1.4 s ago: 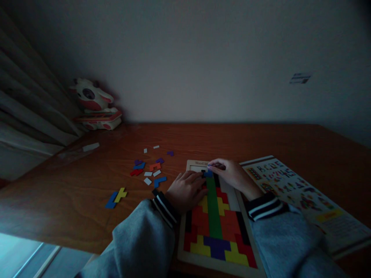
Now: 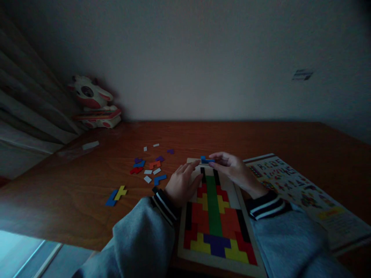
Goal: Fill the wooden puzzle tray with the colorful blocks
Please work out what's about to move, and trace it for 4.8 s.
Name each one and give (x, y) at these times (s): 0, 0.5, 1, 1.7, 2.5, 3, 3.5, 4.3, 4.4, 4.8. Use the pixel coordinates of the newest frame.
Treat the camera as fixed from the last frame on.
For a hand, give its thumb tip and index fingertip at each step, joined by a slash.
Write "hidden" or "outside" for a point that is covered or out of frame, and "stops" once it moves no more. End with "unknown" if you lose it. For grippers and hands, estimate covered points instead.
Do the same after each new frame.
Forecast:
blue puzzle block: (206, 161) (200, 170) (204, 167) (206, 167) stops
blue L-shaped puzzle block: (159, 178) (159, 178) (159, 178) (159, 178) (159, 178) (159, 178) (159, 178) (160, 178) (160, 177) (172, 170)
left hand: (201, 176)/(202, 163) (199, 170)/(196, 156) (198, 166)/(192, 162) (211, 191)/(213, 184) (211, 190)/(215, 182) (212, 190)/(215, 183) (210, 187)/(211, 182) (156, 185)/(158, 177) (157, 185)/(157, 178) (173, 173)/(172, 172)
right hand: (210, 163)/(208, 158) (204, 173)/(200, 172) (205, 173)/(200, 162) (207, 167)/(204, 165) (217, 171)/(217, 168) (217, 176)/(220, 170) (216, 169)/(218, 169) (220, 162)/(218, 163) (221, 162)/(219, 163) (214, 164)/(212, 165)

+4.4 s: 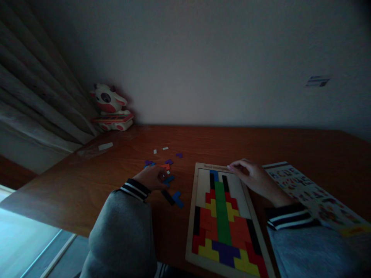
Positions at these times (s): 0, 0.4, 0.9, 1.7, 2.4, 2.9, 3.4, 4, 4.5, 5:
blue L-shaped puzzle block: (169, 179) (182, 173) (212, 178) (219, 173) stops
left hand: (167, 187)/(166, 180) (183, 176)/(181, 175) (211, 174)/(217, 171) (226, 199)/(225, 190) (224, 194)/(221, 182) (222, 193)/(219, 181) (223, 193)/(221, 181) (198, 177)/(201, 174) (191, 181)/(194, 178) (186, 180)/(192, 178)
right hand: (231, 168)/(228, 169) (223, 169)/(221, 171) (212, 177)/(207, 168) (223, 170)/(221, 170) (227, 178)/(227, 173) (226, 179)/(227, 175) (226, 180)/(225, 173) (239, 172)/(233, 164) (249, 182)/(247, 174) (248, 185)/(243, 175)

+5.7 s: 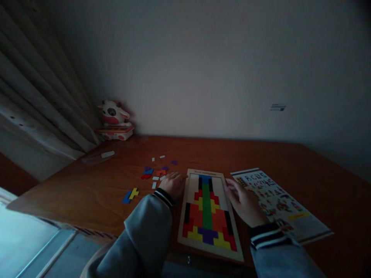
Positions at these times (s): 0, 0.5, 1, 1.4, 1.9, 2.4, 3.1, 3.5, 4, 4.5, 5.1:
orange puzzle block: (161, 172) (161, 172) (161, 172) (161, 172) (161, 172) (161, 172) (161, 172) (164, 173) (167, 174) (169, 175) (165, 173)
small white rectangular block: (154, 185) (154, 185) (154, 185) (154, 185) (154, 185) (154, 185) hidden hidden (168, 184) stops
left hand: (185, 179)/(187, 178) (186, 199)/(183, 189) (184, 198)/(186, 184) (186, 194)/(187, 184) (186, 199)/(189, 186) (160, 181)/(159, 170) (174, 189)/(165, 173) (172, 178)/(172, 171) (168, 176)/(172, 176) (168, 176)/(172, 174) (166, 176)/(169, 170)
right hand: (228, 187)/(225, 180) (230, 186)/(230, 188) (226, 190)/(235, 202) (231, 192)/(236, 207) (224, 199)/(234, 208) (231, 195)/(239, 207) (227, 197)/(234, 207) (226, 195)/(234, 206) (228, 191)/(235, 203) (226, 189)/(235, 202) (226, 180)/(231, 190)

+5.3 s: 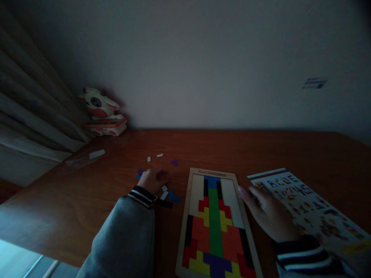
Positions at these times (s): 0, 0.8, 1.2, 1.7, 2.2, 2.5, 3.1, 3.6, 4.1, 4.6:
orange puzzle block: (163, 175) (195, 170) (195, 179) (194, 177) (196, 177) stops
yellow puzzle block: (153, 194) (153, 194) (153, 194) (153, 194) (153, 194) (153, 194) (153, 194) (155, 197) (153, 194) (169, 192)
left hand: (166, 180)/(168, 173) (195, 172)/(195, 166) (195, 175)/(194, 171) (190, 194)/(200, 183) (190, 197)/(199, 185) (192, 192)/(198, 181) (153, 203)/(156, 191) (156, 198)/(158, 191) (157, 198)/(157, 190) (160, 200)/(154, 195)
right hand: (240, 191)/(250, 206) (240, 193)/(249, 206) (240, 194)/(250, 208) (240, 198)/(246, 206) (240, 198)/(245, 207) (240, 198)/(244, 205) (241, 199)/(245, 204) (240, 199)/(244, 203) (238, 198)/(245, 206) (239, 194)/(243, 200)

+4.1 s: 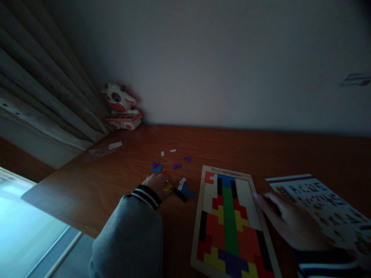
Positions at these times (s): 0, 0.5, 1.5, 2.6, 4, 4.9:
yellow puzzle block: (168, 187) (184, 186) (229, 185) (212, 177) stops
blue zigzag puzzle block: (158, 189) (158, 189) (158, 189) (158, 189) (161, 189) (217, 199)
left hand: (170, 191)/(170, 184) (174, 193)/(168, 188) (202, 192)/(205, 185) (210, 202)/(210, 185) (160, 196)/(153, 191) (218, 207)/(216, 190)
right hand: (256, 199)/(263, 208) (257, 195)/(261, 203) (233, 183)/(229, 182) (213, 183)/(211, 180) (271, 194)/(269, 193) (221, 201)/(215, 200)

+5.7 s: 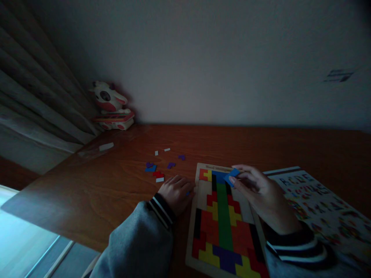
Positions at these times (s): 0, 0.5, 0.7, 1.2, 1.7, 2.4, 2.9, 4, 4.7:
blue zigzag puzzle block: (231, 177) (201, 194) (200, 198) (202, 203) stops
blue T-shaped puzzle block: hidden hidden hidden hidden hidden (186, 194) (184, 189) (207, 193) (207, 195)
left hand: (194, 191)/(195, 188) (195, 195)/(196, 192) (194, 194)/(195, 193) (199, 208)/(203, 202) (197, 203)/(200, 201) (184, 196)/(189, 193) (186, 193)/(191, 193) (198, 208)/(211, 203) (180, 183)/(187, 179)
right hand: (232, 178)/(232, 168) (203, 191)/(199, 184) (202, 195)/(198, 188) (218, 177)/(214, 173) (225, 175)/(222, 173) (231, 176)/(228, 173) (230, 176)/(226, 173) (241, 183)/(235, 179) (228, 189)/(225, 184)

